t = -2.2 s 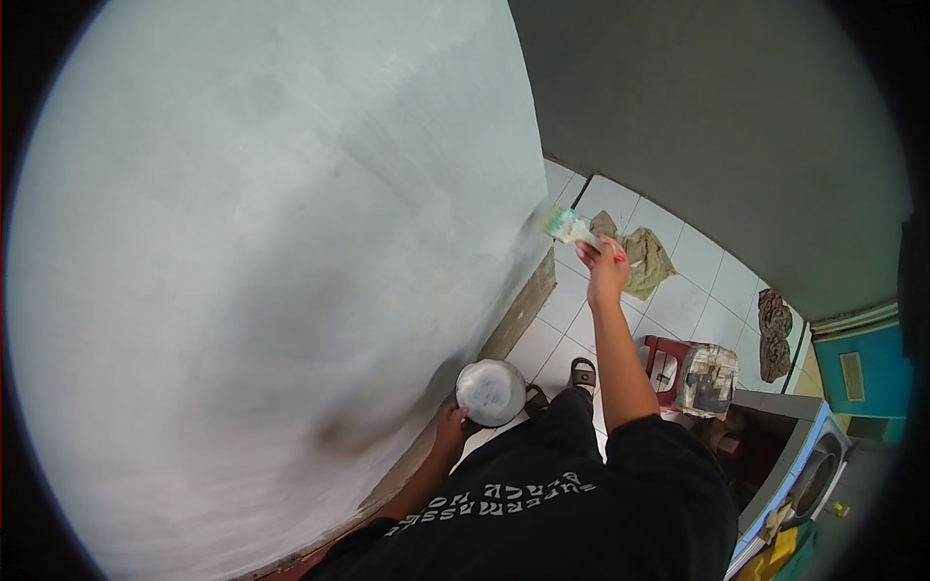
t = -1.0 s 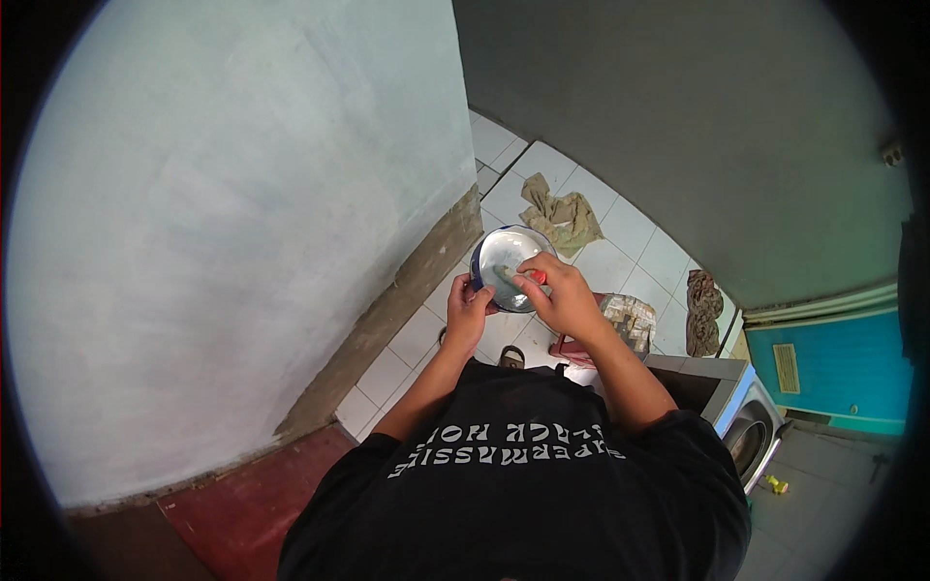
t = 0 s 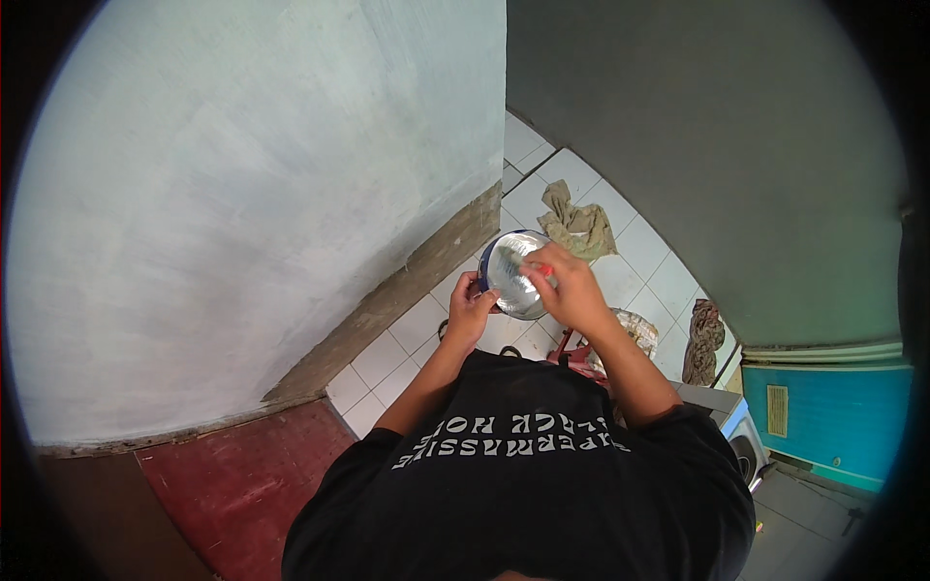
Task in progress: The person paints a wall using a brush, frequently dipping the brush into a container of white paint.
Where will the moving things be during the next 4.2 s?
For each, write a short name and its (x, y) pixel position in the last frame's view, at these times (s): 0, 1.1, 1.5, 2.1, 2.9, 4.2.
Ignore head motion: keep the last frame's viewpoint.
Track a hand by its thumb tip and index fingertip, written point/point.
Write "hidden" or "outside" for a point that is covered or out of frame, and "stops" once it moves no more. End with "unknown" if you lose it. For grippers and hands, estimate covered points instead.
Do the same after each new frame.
paint brush with red-tipped handle: (523, 263) (483, 204) (429, 223) (433, 203) (491, 205) (483, 161)
round paint container: (519, 273) (455, 222) (442, 218) (441, 219) (405, 252) (387, 262)
left hand: (495, 290)/(489, 278) (427, 235)/(426, 232) (408, 221)/(413, 215) (406, 220)/(414, 215) (377, 257)/(384, 254) (359, 269)/(366, 267)
right hand: (532, 272)/(536, 261) (489, 214)/(491, 207) (444, 244)/(434, 229) (446, 230)/(438, 215) (504, 209)/(506, 208) (498, 169)/(502, 167)

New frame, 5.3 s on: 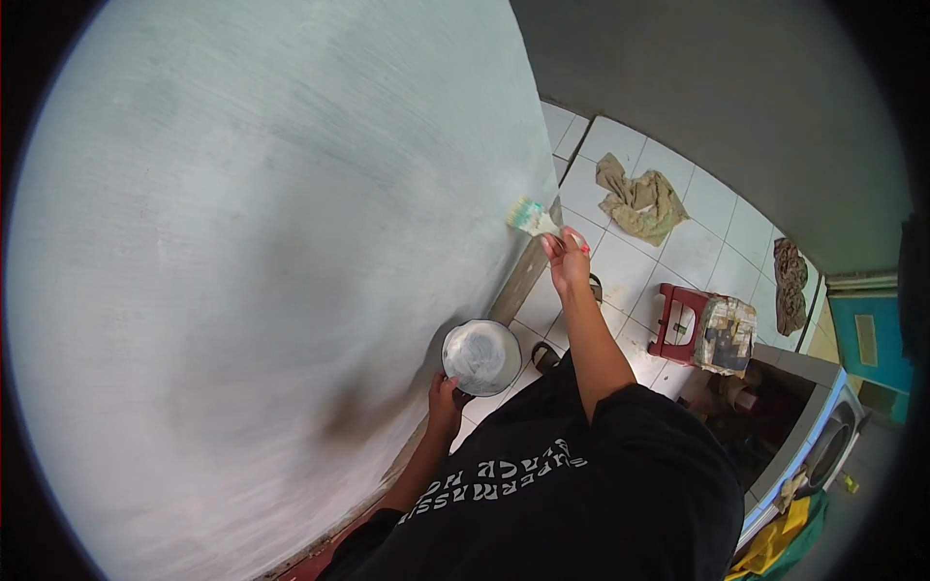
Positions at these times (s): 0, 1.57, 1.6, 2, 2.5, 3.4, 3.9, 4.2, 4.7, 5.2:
paint brush with red-tipped handle: (543, 225) (527, 204) (528, 205) (540, 251) (528, 191) (510, 197) (544, 240) (537, 238) (523, 206) (524, 215)
right hand: (566, 230)/(565, 226) (561, 213)/(561, 207) (564, 210)/(563, 204) (550, 248)/(555, 247) (567, 202)/(565, 198) (543, 193)/(546, 184) (563, 244)/(564, 243) (546, 233)/(549, 231) (565, 218)/(562, 209) (539, 205)/(542, 205)

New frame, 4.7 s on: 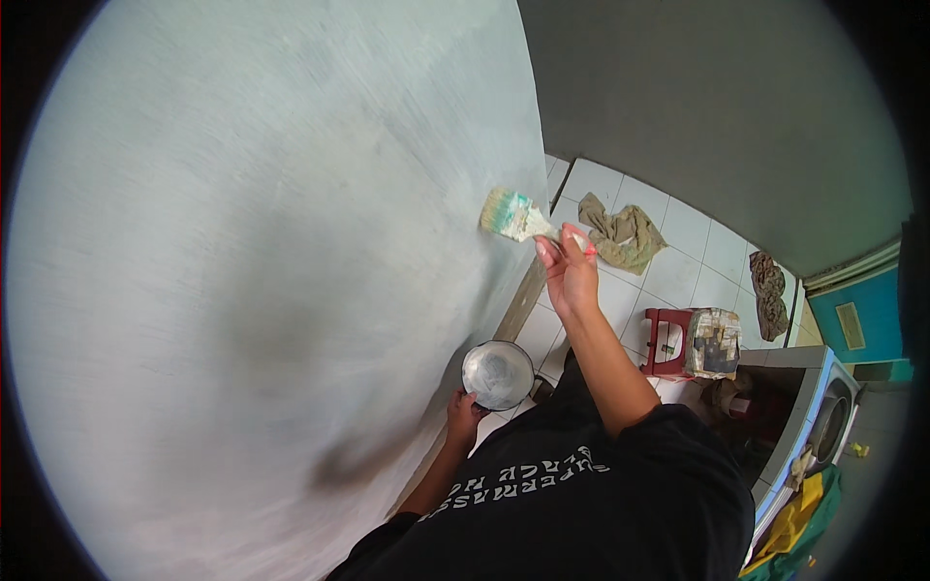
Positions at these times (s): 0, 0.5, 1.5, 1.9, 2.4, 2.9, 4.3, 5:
paint brush with red-tipped handle: (533, 224) (532, 234) (515, 145) (525, 143) (511, 115) (531, 192) (512, 197) (505, 196)
round paint container: (497, 375) (493, 373) (498, 365) (499, 362) (497, 362) (507, 354) stops
left hand: (471, 392)/(473, 384) (469, 391)/(471, 383) (475, 385)/(476, 377) (475, 384)/(476, 376) (475, 385)/(475, 376) (487, 378)/(486, 371) (495, 389)/(494, 382) (493, 385)/(491, 378)
right hand: (569, 231)/(566, 226) (545, 224)/(547, 224) (537, 135)/(543, 141) (569, 149)/(570, 148) (538, 99)/(542, 101) (564, 199)/(558, 198) (522, 191)/(518, 192) (531, 192)/(525, 189)

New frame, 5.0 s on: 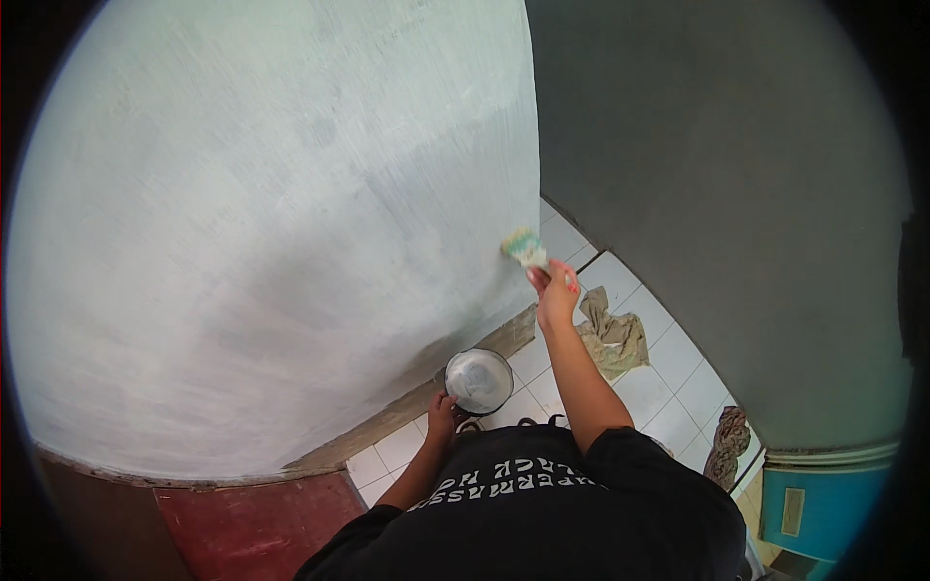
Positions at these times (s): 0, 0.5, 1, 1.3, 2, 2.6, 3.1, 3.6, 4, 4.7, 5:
paint brush with red-tipped handle: (535, 257) (517, 114) (542, 286) (539, 243) (534, 323) (545, 267) (538, 332) (536, 292) (537, 302) (529, 314) (549, 255)
round paint container: (478, 382) (474, 383) (464, 385) (468, 387) (457, 400) (460, 395) (459, 399) (457, 396) (458, 396) (450, 397) (462, 392)
left hand: (454, 397)/(455, 391) (451, 398)/(452, 394) (439, 396)/(443, 390) (441, 394)/(445, 389) (432, 406)/(434, 405) (435, 401)/(438, 400) (435, 407)/(437, 404) (433, 403)/(435, 401) (434, 402)/(436, 400) (426, 405)/(428, 401) (437, 398)/(440, 394)
right hand: (555, 263)/(552, 259) (556, 122)/(549, 120) (558, 285)/(557, 284) (555, 237)/(552, 237) (539, 324)/(539, 321) (564, 282)/(563, 279) (544, 332)/(548, 334) (551, 300)/(557, 300) (549, 314)/(556, 312) (535, 313)/(541, 313) (573, 269)/(579, 265)

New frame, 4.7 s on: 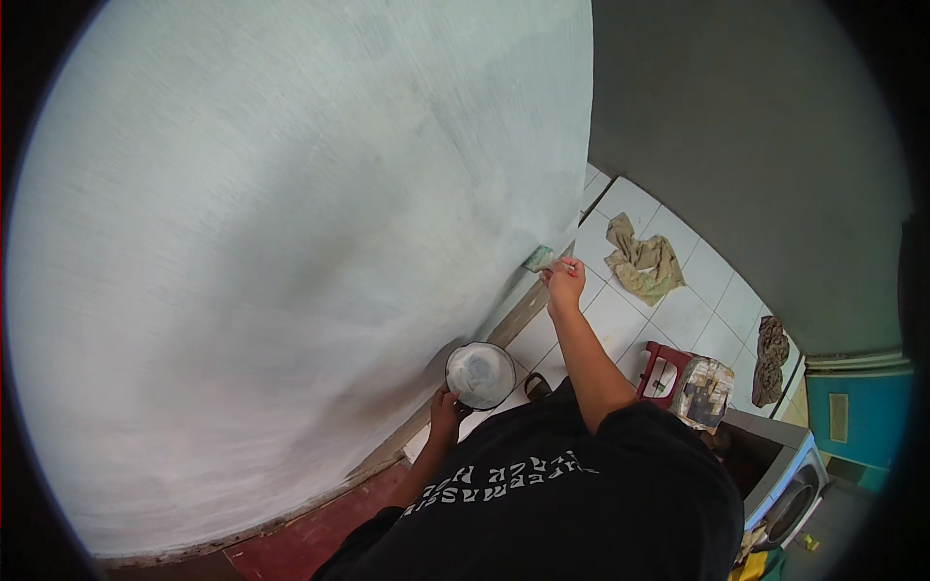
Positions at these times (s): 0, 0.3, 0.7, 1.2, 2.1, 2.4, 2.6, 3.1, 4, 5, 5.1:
paint brush with red-tipped handle: (548, 263) (562, 199) (562, 249) (559, 270) (571, 162) (570, 238) (568, 252) (558, 197) (569, 227) (549, 174) (537, 95)
round paint container: (480, 376) (492, 369) (488, 367) (485, 377) (494, 364) (504, 374) (506, 379) (497, 381) (489, 361) stops
left hand: (456, 392)/(457, 385) (466, 382)/(468, 375) (461, 381)/(464, 375) (459, 393)/(461, 386) (469, 382)/(470, 375) (481, 393)/(481, 387) (484, 401)/(483, 395) (478, 404)/(478, 399) (464, 379)/(468, 369) stops
right hand: (554, 261)/(561, 259) (598, 212)/(604, 205) (589, 255)/(588, 254) (565, 269)/(568, 269) (612, 179)/(608, 169) (591, 244)/(587, 239) (579, 251)/(579, 248) (565, 194)/(565, 189) (589, 222)/(589, 219) (574, 165)/(572, 169) (585, 81)/(583, 88)

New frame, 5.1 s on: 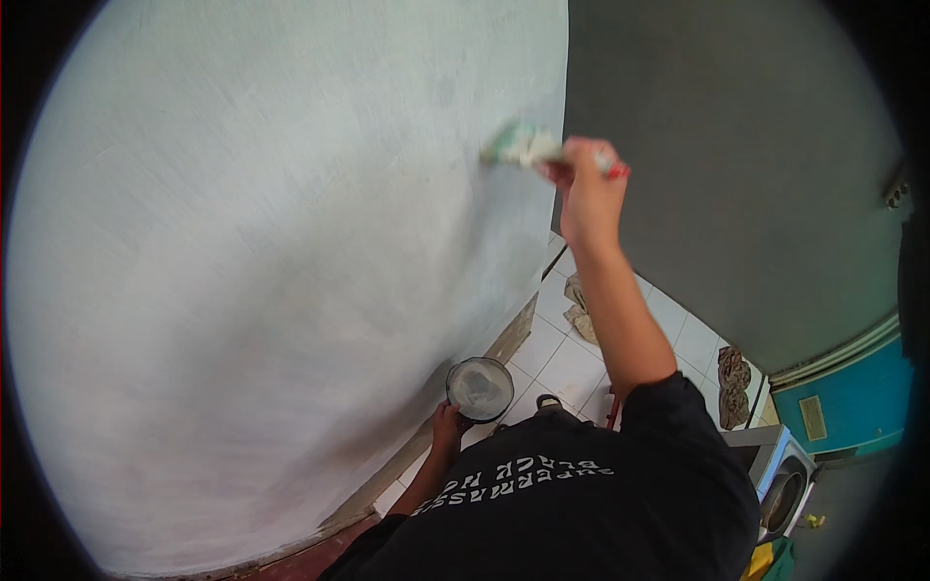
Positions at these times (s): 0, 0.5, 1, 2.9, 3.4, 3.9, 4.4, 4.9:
paint brush with red-tipped handle: (545, 151) (542, 256) (568, 84) (547, 205) (555, 50) (540, 273) (581, 68) (570, 243)
round paint container: (480, 391) (474, 389) (479, 384) (512, 372) (517, 373) (519, 390) (507, 388) (496, 390)
left hand: (456, 406)/(457, 400) (452, 407)/(455, 403) (457, 400)/(460, 395) (497, 394)/(497, 392) (502, 396)/(501, 391) (502, 411)/(502, 407) (489, 408)/(489, 404) (476, 407)/(476, 405)
right hand: (575, 143)/(573, 147) (563, 261)/(564, 263) (604, 105)/(599, 103) (559, 202)/(563, 202) (580, 56)/(578, 58) (547, 267)/(552, 269) (611, 79)/(606, 78) (582, 238)/(585, 240)

